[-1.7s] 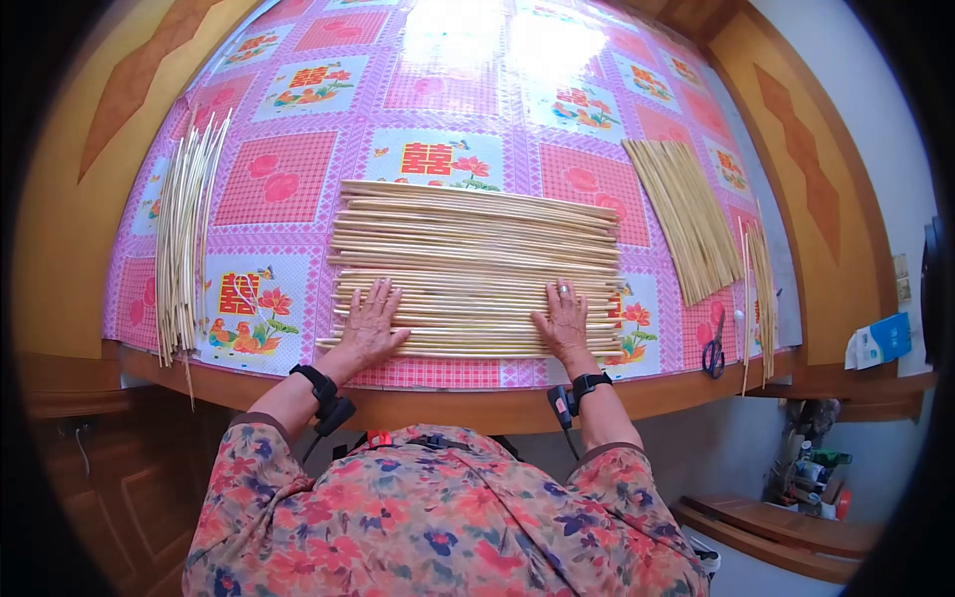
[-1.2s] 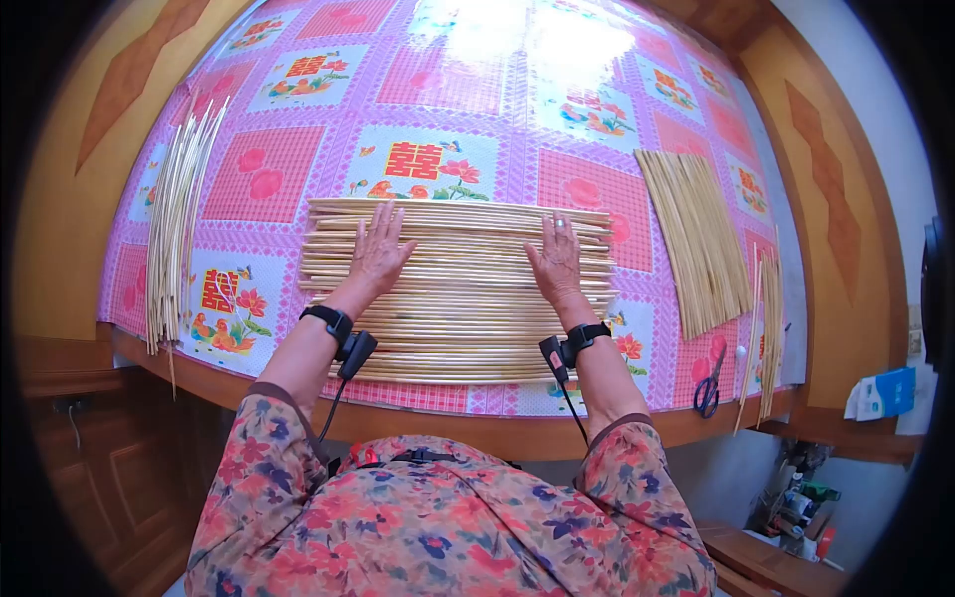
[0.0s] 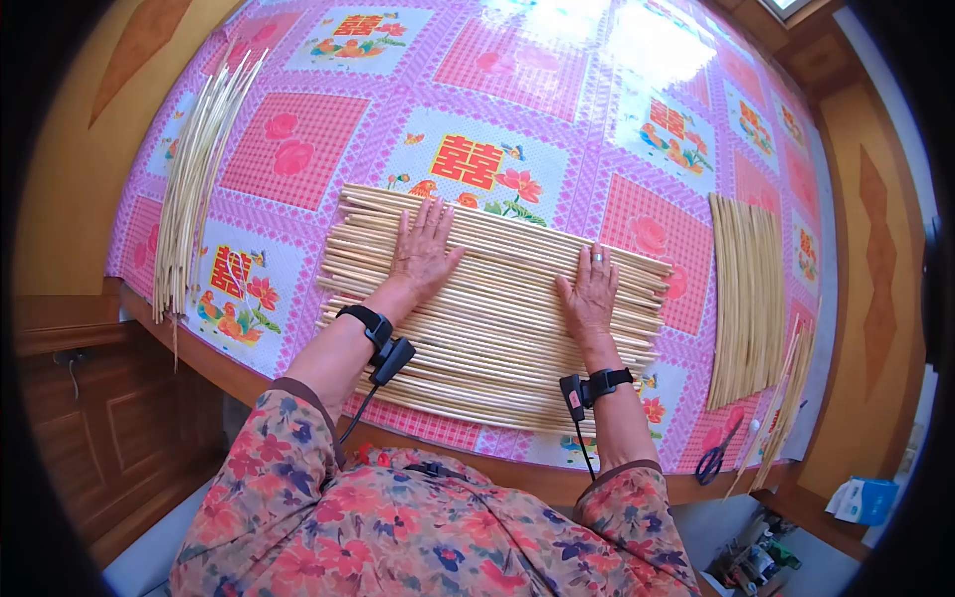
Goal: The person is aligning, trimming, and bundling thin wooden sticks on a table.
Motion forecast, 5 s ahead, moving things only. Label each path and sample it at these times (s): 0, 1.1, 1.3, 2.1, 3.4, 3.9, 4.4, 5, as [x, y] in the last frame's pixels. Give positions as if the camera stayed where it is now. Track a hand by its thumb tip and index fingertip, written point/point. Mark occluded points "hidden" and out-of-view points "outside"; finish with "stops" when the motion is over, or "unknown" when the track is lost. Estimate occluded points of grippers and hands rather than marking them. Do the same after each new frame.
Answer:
flat layer of thin wooden sticks: [494, 310] [493, 318] [493, 318] [502, 323] [516, 317] [506, 303] stops
right hand: [559, 275]/[588, 245] [533, 267]/[564, 234] [567, 271]/[601, 246] [541, 366]/[568, 337] [588, 290]/[628, 268] [584, 284]/[620, 262] unknown

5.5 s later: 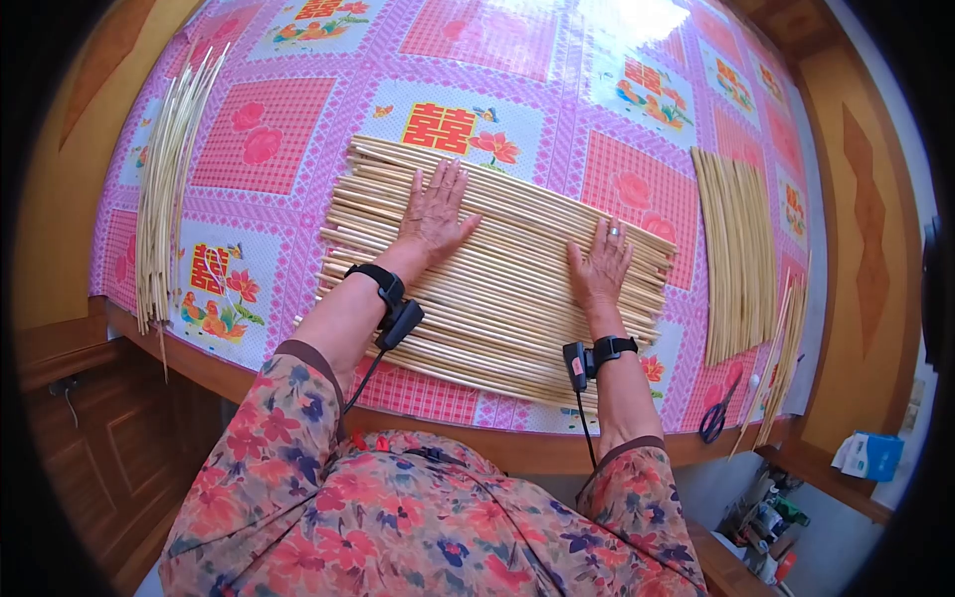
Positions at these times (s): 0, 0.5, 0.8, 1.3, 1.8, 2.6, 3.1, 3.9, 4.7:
flat layer of thin wooden sticks: [494, 270] [496, 274] [493, 280] [482, 276] [484, 281] [476, 289] [473, 285] [477, 286] [482, 282]
right hand: [571, 241]/[605, 217] [573, 237]/[607, 214] [502, 305]/[530, 268] [477, 331]/[500, 293] [477, 328]/[501, 293] [431, 352]/[430, 320] [431, 351]/[430, 317] [426, 357]/[437, 315] [433, 353]/[441, 314]

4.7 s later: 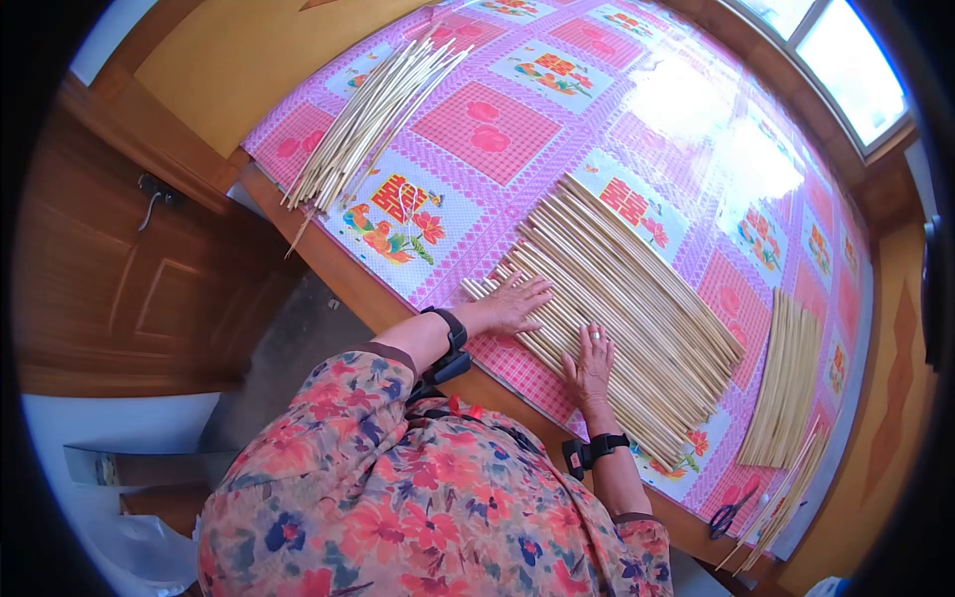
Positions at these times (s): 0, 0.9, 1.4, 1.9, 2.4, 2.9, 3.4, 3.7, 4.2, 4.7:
white string: [403, 199] [400, 188] [417, 207] [495, 264] [533, 311] [541, 332] [536, 325] [549, 319] [545, 285] [508, 281]
left hand: [538, 324]/[550, 288] [407, 193]/[404, 194] [425, 189]/[433, 193] [468, 213]/[471, 217] [482, 290]/[483, 288] [544, 321]/[550, 322] [529, 314]/[536, 315] [516, 317]/[524, 309] [451, 193]/[458, 180] [418, 158]/[429, 148]
right hand: [562, 353]/[584, 325] [513, 376]/[519, 356] [483, 258]/[496, 224] [543, 321]/[534, 308] [596, 332]/[594, 324] [563, 331]/[564, 319] [566, 316]/[569, 307] [600, 310]/[601, 302] [639, 363]/[637, 362] [613, 385]/[606, 384]

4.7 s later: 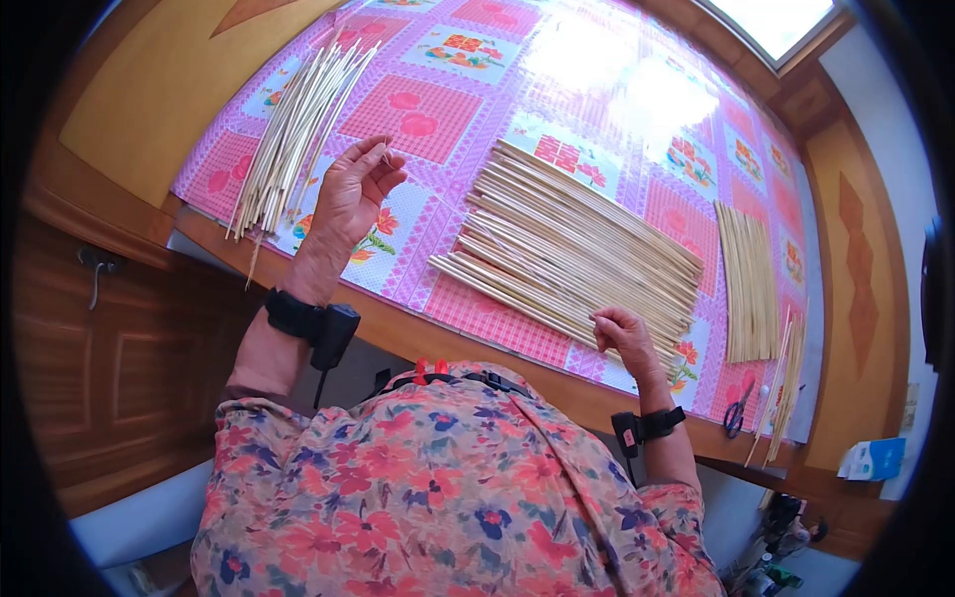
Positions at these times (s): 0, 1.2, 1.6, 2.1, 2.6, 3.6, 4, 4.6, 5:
white string: [485, 240] [467, 282] [461, 288] [475, 284] [579, 225] [574, 299] [560, 317] [533, 305] [549, 291]
left hand: [375, 144]/[383, 133] [350, 195]/[353, 187] [335, 210]/[330, 204] [372, 147]/[373, 138] [586, 201]/[588, 206] [496, 293]/[500, 307] [512, 307]/[513, 312] [523, 265]/[525, 293] [524, 284]/[530, 298]
right hand: [600, 315]/[593, 316] [570, 326]/[562, 315] [587, 318]/[579, 309] [566, 341]/[557, 331] [596, 210]/[589, 197] [707, 264]/[698, 264] [641, 301]/[648, 282] [557, 294]/[554, 299] [581, 279]/[574, 285]

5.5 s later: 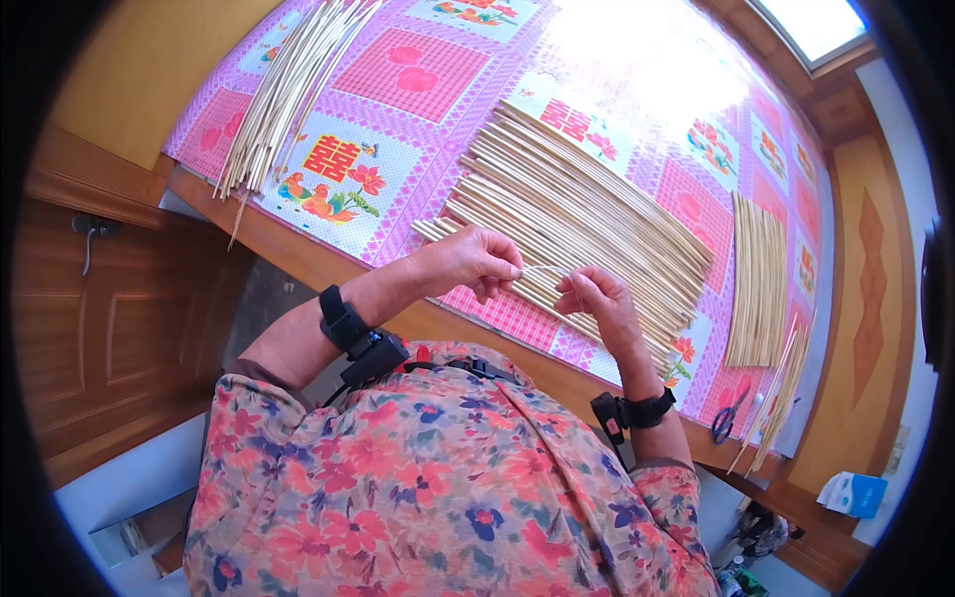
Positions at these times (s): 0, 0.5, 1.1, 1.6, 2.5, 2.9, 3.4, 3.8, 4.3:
white string: [543, 269] [547, 274] [571, 256] [565, 255] [556, 249] [554, 239] [558, 243] [547, 205] [480, 204]
left hand: [518, 268]/[516, 272] [540, 269]/[540, 268] [568, 254]/[570, 250] [563, 252]/[564, 244] [548, 233]/[549, 231] [529, 224]/[541, 212] [554, 221]/[563, 228] [472, 96]/[497, 101] [271, 47]/[298, 36]
right hand: [576, 275]/[565, 277] [551, 276]/[550, 270] [582, 259]/[573, 260] [572, 257]/[566, 259] [569, 254]/[562, 256] [574, 250]/[567, 249] [573, 243]/[561, 245] [590, 274]/[578, 268] [606, 301]/[597, 297]

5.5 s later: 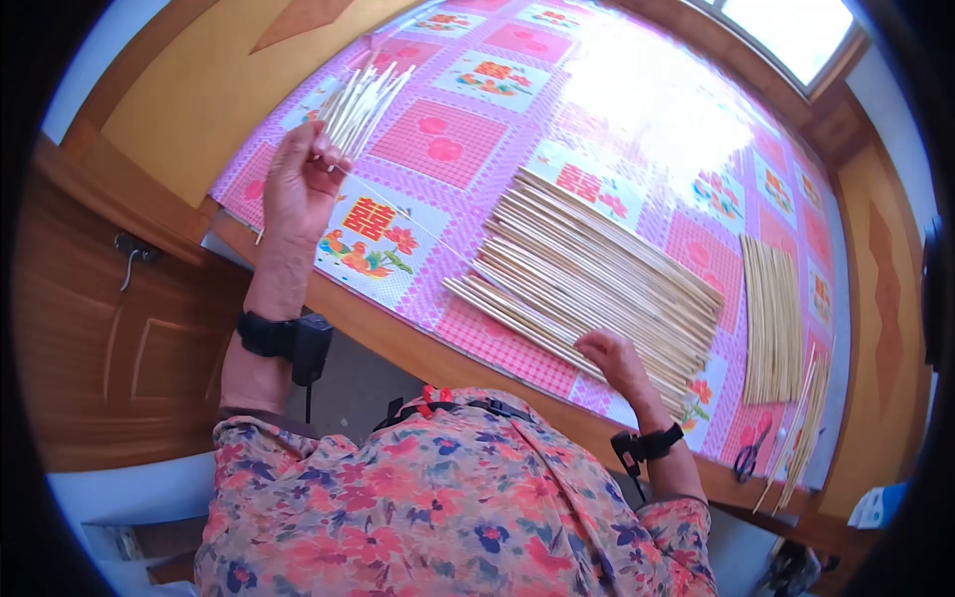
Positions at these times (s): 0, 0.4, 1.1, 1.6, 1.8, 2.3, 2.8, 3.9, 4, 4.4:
white string: [446, 252] [524, 235] [539, 270] [533, 278] [536, 273] [567, 256] [549, 274] [550, 242] stops
left hand: [301, 127]/[318, 122] [489, 199]/[498, 214] [525, 251]/[552, 234] [522, 265]/[559, 245] [524, 261]/[552, 255] [460, 208]/[462, 213] [510, 167]/[506, 171] [577, 173]/[575, 172] stops
right hand: [580, 347]/[579, 342] [544, 266]/[540, 245] [547, 280]/[548, 241] [539, 281]/[533, 271] [550, 277]/[546, 271] [707, 314]/[697, 311] [619, 390]/[616, 393] [517, 336]/[519, 334] stops

